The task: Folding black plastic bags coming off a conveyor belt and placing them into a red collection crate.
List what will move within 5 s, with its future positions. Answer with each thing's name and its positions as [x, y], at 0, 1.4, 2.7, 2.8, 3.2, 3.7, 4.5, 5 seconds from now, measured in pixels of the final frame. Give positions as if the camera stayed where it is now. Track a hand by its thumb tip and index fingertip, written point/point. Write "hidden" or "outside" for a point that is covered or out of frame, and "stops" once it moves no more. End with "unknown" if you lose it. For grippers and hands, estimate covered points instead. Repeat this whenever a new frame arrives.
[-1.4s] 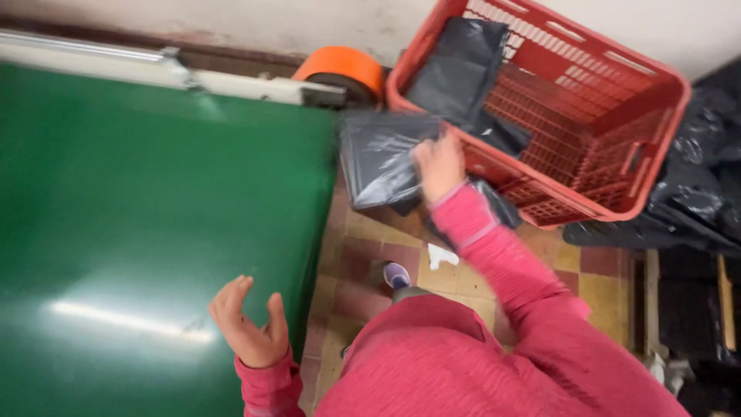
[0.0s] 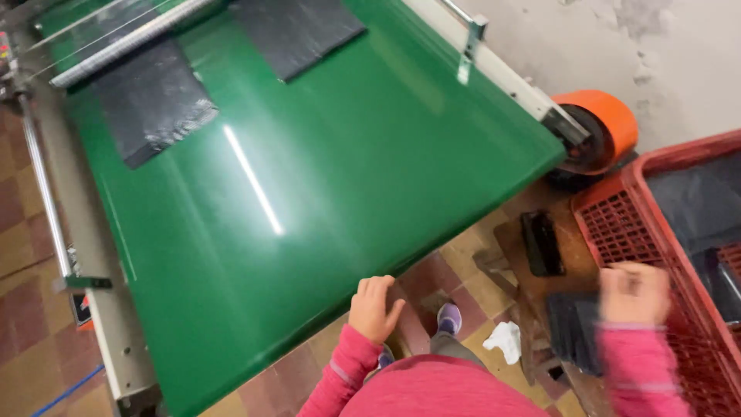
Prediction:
black plastic bag: [299, 29] [399, 138] [395, 148] [395, 145] [420, 162] [433, 171] [435, 162] [435, 162]
black plastic bag: [153, 98] [153, 98] [153, 98] [153, 98] [153, 98] [153, 98] [226, 305] [208, 316]
left hand: [400, 301]/[392, 280] [349, 152]/[349, 153] [338, 193]/[327, 190] [367, 202]/[341, 183] [399, 228]/[392, 222] [406, 168]/[394, 172] [263, 387]/[251, 379] [267, 390]/[267, 385]
right hand: [608, 270]/[620, 271] [456, 115]/[454, 95] [441, 170]/[435, 164] [441, 173]/[435, 167] [409, 223]/[400, 211] [458, 196]/[461, 197] [363, 304]/[357, 313] [339, 318]/[346, 298]

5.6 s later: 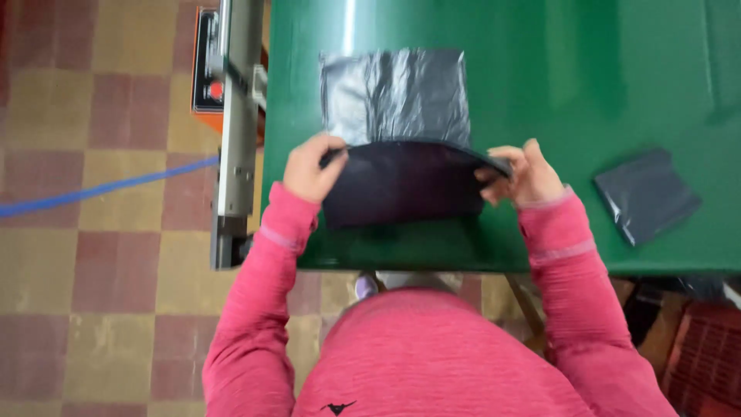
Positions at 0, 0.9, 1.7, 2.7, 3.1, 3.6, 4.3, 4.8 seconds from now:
black plastic bag: [646, 196] [646, 196] [646, 196] [646, 196] [650, 194] [621, 200] outside outside
black plastic bag: [399, 151] [401, 122] [411, 167] [484, 192] [699, 192] [662, 201] outside outside
left hand: [343, 154]/[340, 146] [336, 87]/[364, 103] [368, 221]/[363, 212] [475, 178]/[470, 169] [668, 156]/[659, 140] [631, 175]/[625, 151] [738, 282]/outside [635, 272]/[651, 256]
right hand: [535, 140]/[491, 156] [430, 77]/[430, 61] [381, 227]/[374, 195] [482, 203]/[487, 198] [678, 206]/[724, 201] [666, 207]/[711, 198] outside outside

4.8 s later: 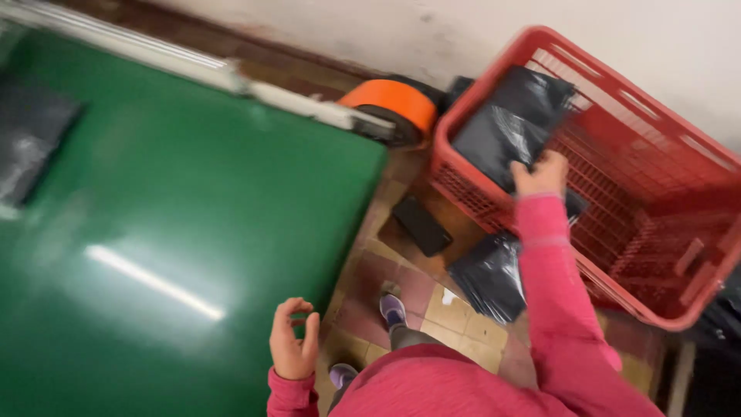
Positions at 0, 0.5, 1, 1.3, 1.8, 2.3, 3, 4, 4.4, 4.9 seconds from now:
black plastic bag: [29, 139] [29, 139] [29, 139] [29, 139] [29, 139] [29, 139] [29, 139] [29, 139] [264, 235] [253, 227]
left hand: [313, 315]/[301, 299] outside outside outside outside outside outside outside [313, 326]/[313, 311] [162, 262]/[156, 262]
right hand: [516, 163]/[544, 151] [279, 402]/[261, 379] outside outside [96, 382]/[89, 373] [113, 381]/[102, 377] outside [342, 321]/[338, 333] [386, 286]/[367, 267] [249, 181]/[242, 157]

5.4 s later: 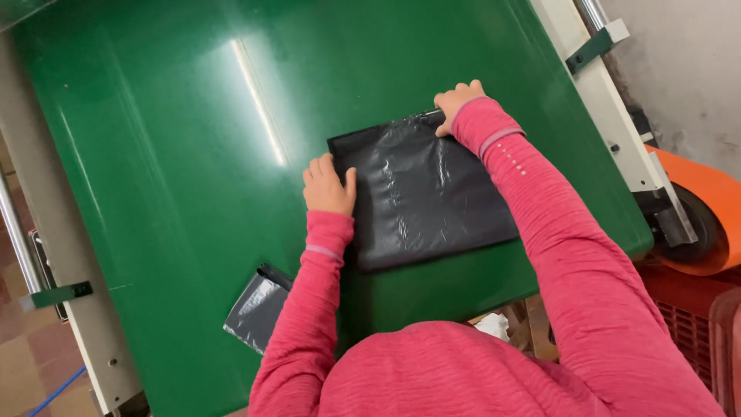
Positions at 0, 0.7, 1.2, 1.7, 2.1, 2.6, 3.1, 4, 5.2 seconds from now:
black plastic bag: [257, 308] [257, 308] [257, 308] [257, 308] [257, 308] [306, 312] [282, 265] [256, 288] [568, 416]
black plastic bag: [423, 191] [419, 221] [430, 221] [469, 221] [454, 255] [335, 284] [297, 250] [287, 266] outside
stack of folded black bags: [616, 404] [616, 404] [616, 404] [616, 404] hidden hidden hidden hidden [527, 370]
left hand: [353, 169]/[334, 163] [387, 268]/[359, 235] [391, 274]/[391, 268] [443, 203]/[426, 201] [415, 277]/[405, 265] [94, 310]/[58, 314] [23, 299]/outside [251, 264]/[232, 249] [529, 390]/[533, 369]
right hand: [439, 136]/[442, 111] [472, 243]/[463, 229] [414, 284]/[411, 256] [486, 242]/[481, 231] [448, 271]/[456, 240] [340, 293]/[341, 268] [308, 245]/[312, 230] [292, 266]/[312, 247] outside

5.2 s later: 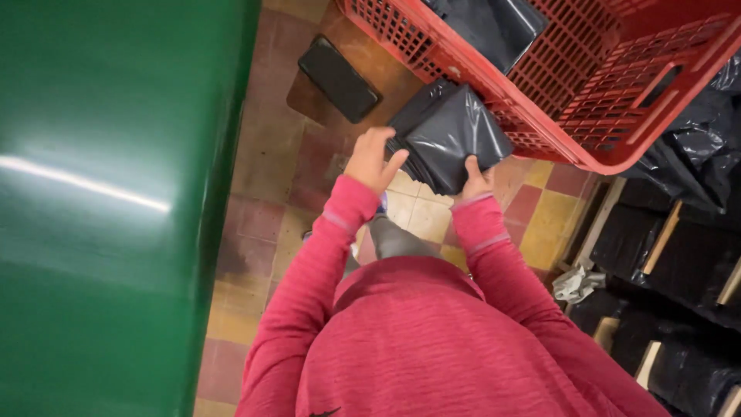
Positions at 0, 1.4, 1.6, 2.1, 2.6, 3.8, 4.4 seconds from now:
black plastic bag: [452, 139] [415, 216] [477, 184] outside outside hidden hidden
black plastic bag: [454, 137] [415, 214] [476, 172] outside outside hidden hidden
stack of folded black bags: [440, 141] [416, 215] [479, 174] outside outside outside hidden
left hand: [402, 154]/[390, 134] [362, 182]/[367, 155] [418, 124]/[422, 74] outside outside [559, 17]/outside [292, 291]/[298, 283]
right hand: [469, 157]/[480, 142] [434, 206]/[439, 175] [510, 164]/[507, 116] outside outside outside [306, 172]/[301, 172]

